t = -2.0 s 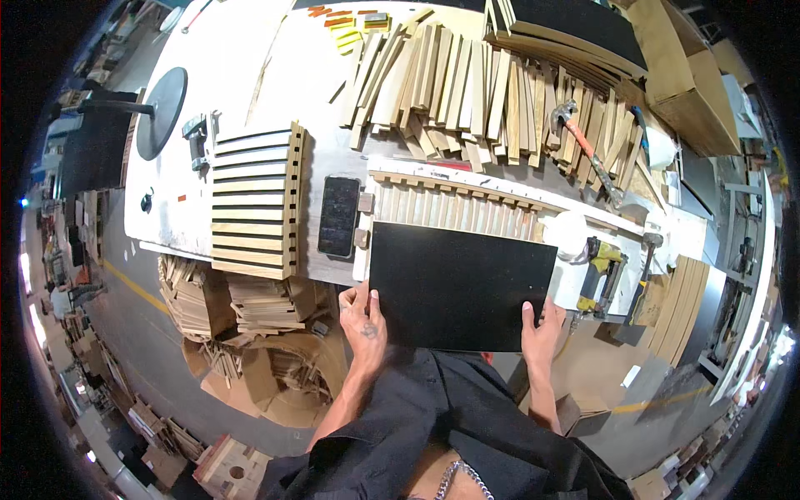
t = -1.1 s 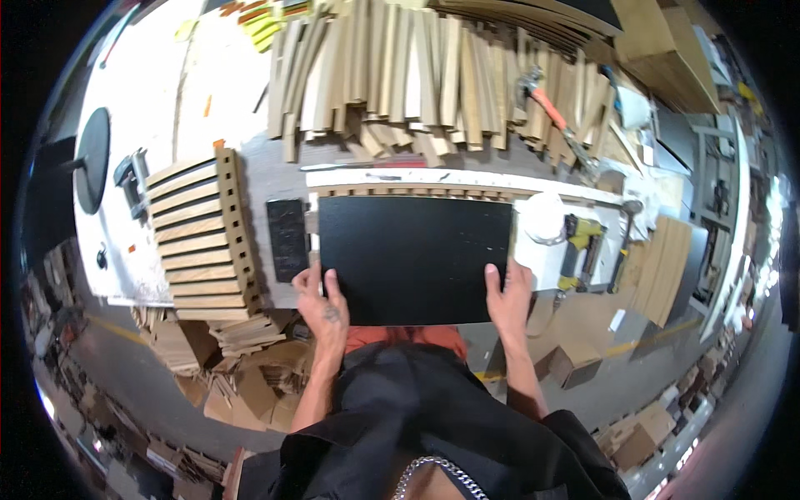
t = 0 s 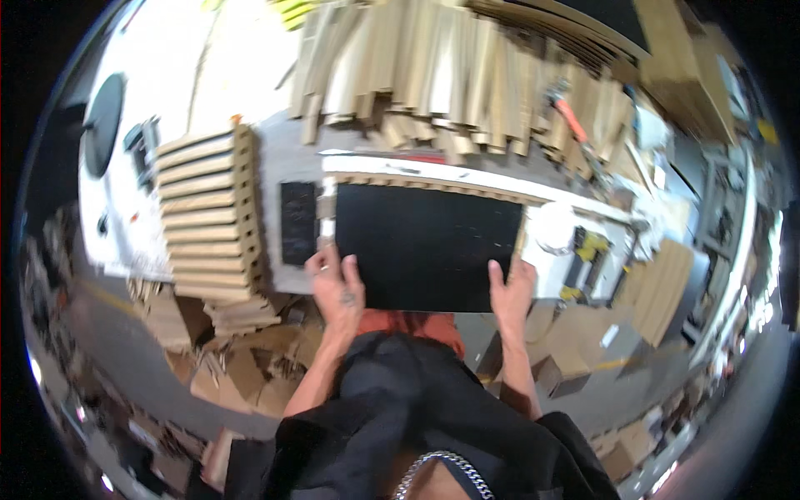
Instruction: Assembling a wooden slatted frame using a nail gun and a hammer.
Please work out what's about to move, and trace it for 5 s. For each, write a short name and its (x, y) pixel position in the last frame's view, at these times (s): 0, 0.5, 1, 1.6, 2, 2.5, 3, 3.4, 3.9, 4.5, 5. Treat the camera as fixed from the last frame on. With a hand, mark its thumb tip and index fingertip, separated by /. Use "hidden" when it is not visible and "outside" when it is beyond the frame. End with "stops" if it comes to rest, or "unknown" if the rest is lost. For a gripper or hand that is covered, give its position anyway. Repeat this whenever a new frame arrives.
black rectangular backing board: (426, 249) (416, 244) (405, 262) (410, 264) (418, 245) (421, 236) (430, 243) (427, 247) (435, 242) (425, 242) (424, 242)
left hand: (350, 259)/(333, 244) (336, 305)/(314, 293) (363, 309)/(358, 292) (353, 309)/(353, 293) (367, 300)/(377, 311) (384, 293)/(410, 295) (354, 203)/(334, 187) (360, 182)/(348, 171) (361, 187)/(359, 181) (356, 182)/(349, 172) (342, 291)/(322, 274)
right hand: (492, 265)/(516, 255) (511, 236)/(544, 213) (396, 174)/(384, 140) (399, 176)/(381, 138) (510, 272)/(531, 247) (511, 301)/(486, 301) (518, 221)/(533, 206) (510, 207)/(516, 190) (515, 202)/(514, 202) (517, 200)/(518, 204) (486, 298)/(506, 287)

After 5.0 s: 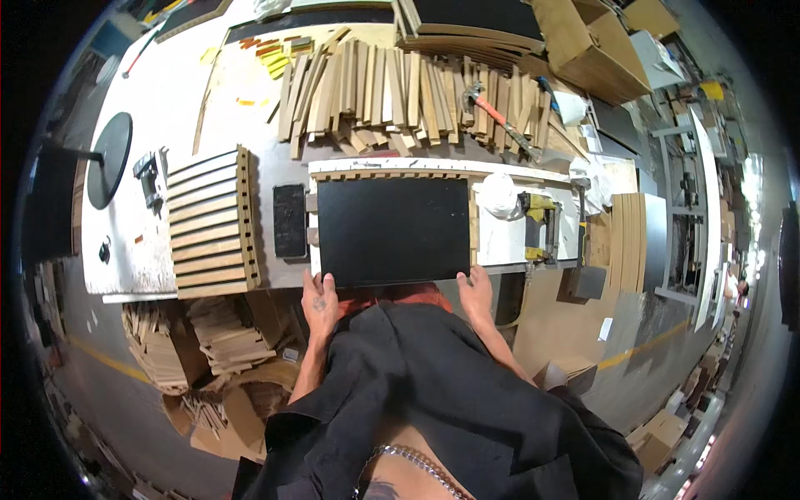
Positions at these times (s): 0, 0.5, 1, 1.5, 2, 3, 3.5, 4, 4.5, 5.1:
yellow pneumatic nail gun: (539, 219) (539, 219) (539, 219) (553, 215) (605, 240) (500, 193) (490, 192) (489, 193) (488, 192) (477, 193)
left hand: (328, 276)/(309, 268) (395, 226)/(381, 193) (409, 188)/(406, 159) (409, 191)/(405, 163) (546, 278)/(546, 220) (411, 198)/(406, 167) (402, 208)/(405, 173) (407, 201)/(404, 173) stops
right hand: (458, 273)/(475, 263) (420, 269)/(443, 245) (412, 247)/(432, 222) (542, 226)/(568, 216) (624, 247)/(598, 250) (489, 209)/(497, 181) (481, 208)/(487, 190) (480, 211)/(486, 190) (476, 209)/(483, 189) (467, 210)/(474, 189)

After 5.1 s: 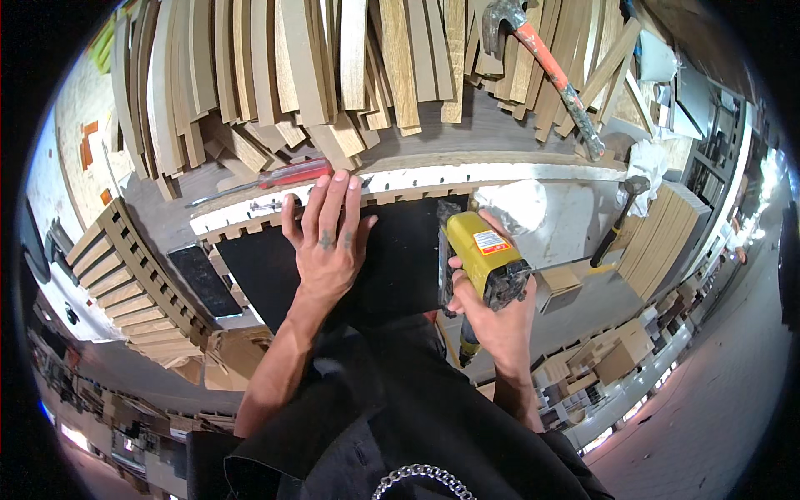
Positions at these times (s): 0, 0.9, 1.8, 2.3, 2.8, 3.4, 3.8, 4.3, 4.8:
yellow pneumatic nail gun: (481, 255) (470, 260) (437, 267) (423, 271) (403, 264) (385, 269) (361, 271) (347, 267) (327, 272)
left hand: (366, 219)/(356, 183) (257, 242)/(218, 239) (261, 243)/(222, 239) (262, 243)/(226, 238) (263, 247)/(226, 238) (264, 246)/(229, 237) (260, 248)/(232, 236) stops
right hand: (458, 282)/(478, 223) (449, 285)/(471, 226) (416, 295)/(435, 232) (401, 303)/(418, 232) (384, 299)/(399, 228) (369, 302)/(377, 226) (353, 308)/(352, 231) (340, 305)/(339, 229) (325, 303)/(313, 228)

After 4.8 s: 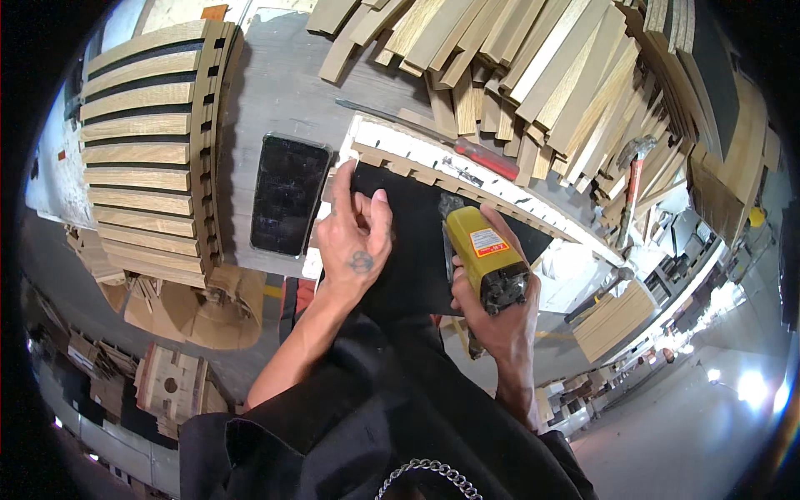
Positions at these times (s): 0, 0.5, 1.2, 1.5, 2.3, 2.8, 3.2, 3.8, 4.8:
yellow pneumatic nail gun: (481, 254) (474, 248) (451, 238) (445, 234) (442, 240) (413, 325) (363, 330) (355, 336) (402, 340)
left hand: (379, 197)/(350, 166) (382, 197)/(354, 165) (384, 203)/(354, 163) (387, 203)/(358, 160) (317, 257)/(280, 226) (349, 288)/(326, 265) (350, 285)/(345, 272) (363, 300)/(325, 290) (370, 276)/(340, 260)
right hand: (459, 280)/(487, 212) (449, 280)/(475, 205) (427, 272)/(445, 195) (424, 268)/(442, 194) (423, 269)/(434, 189) (413, 348)/(395, 292) (366, 344)/(341, 301) (359, 351)/(337, 305) (396, 356)/(388, 308)

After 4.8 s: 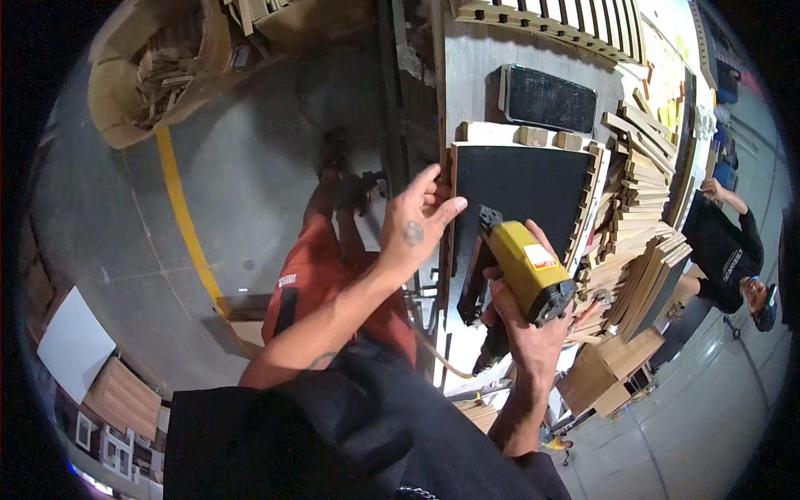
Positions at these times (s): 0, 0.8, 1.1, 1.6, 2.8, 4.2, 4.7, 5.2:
yellow pneumatic nail gun: (522, 269) (512, 236) (512, 233) (519, 250) (511, 272) (503, 304) (499, 317) (494, 331)
left hand: (459, 202)/(438, 163) (460, 213)/(450, 189) (460, 210)/(450, 188) (469, 231)/(455, 208) (465, 242)/(458, 221) (462, 271)/(455, 257) (460, 287)/(453, 270) (452, 297)/(445, 284)
right hand: (497, 282)/(526, 233) (484, 256)/(507, 204) (485, 253)/(508, 200) (490, 264)/(518, 214) (484, 289)/(509, 240) (478, 319)/(503, 273) (477, 332)/(500, 289) (474, 345)/(498, 303)

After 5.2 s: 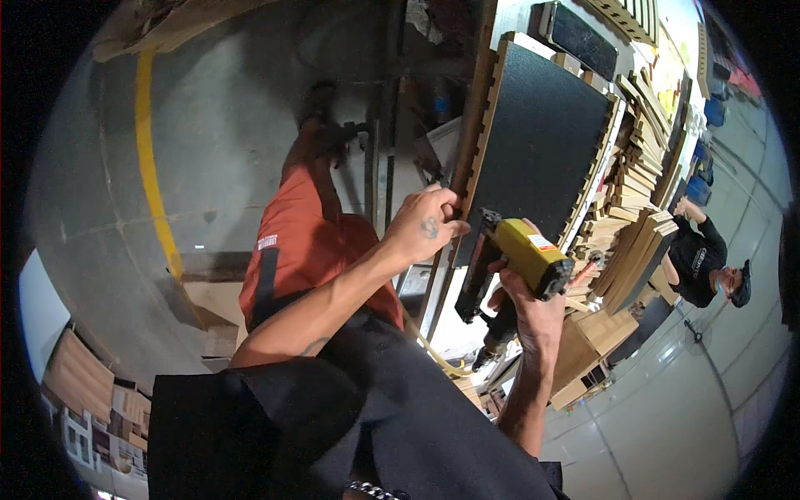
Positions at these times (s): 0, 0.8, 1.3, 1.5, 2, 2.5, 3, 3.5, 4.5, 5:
black rectangular backing board: (535, 147) (535, 147) (535, 147) (535, 147) (535, 147) (535, 147) (535, 147) (535, 147) (523, 172) (617, 215)
yellow pneumatic nail gun: (522, 257) (509, 278) (508, 293) (500, 298) (498, 302) (487, 312) (488, 316) (489, 357) (498, 347) (498, 347)
left hand: (462, 228)/(453, 212) (461, 245)/(447, 237) (455, 255)/(449, 243) (455, 259)/(451, 246) (453, 259)/(449, 248) (440, 259)/(452, 251) (441, 264)/(447, 250) (415, 232)/(416, 233) (511, 44)/(480, 56) (689, 149)/(680, 128)
right hand: (502, 272)/(524, 229) (490, 288)/(510, 249) (487, 297)/(513, 261) (478, 305)/(501, 266) (476, 308)/(500, 269) (468, 319)/(490, 282) (460, 319)/(485, 282) (474, 331)/(483, 336) (462, 281)/(441, 266) (568, 297)/(557, 294)

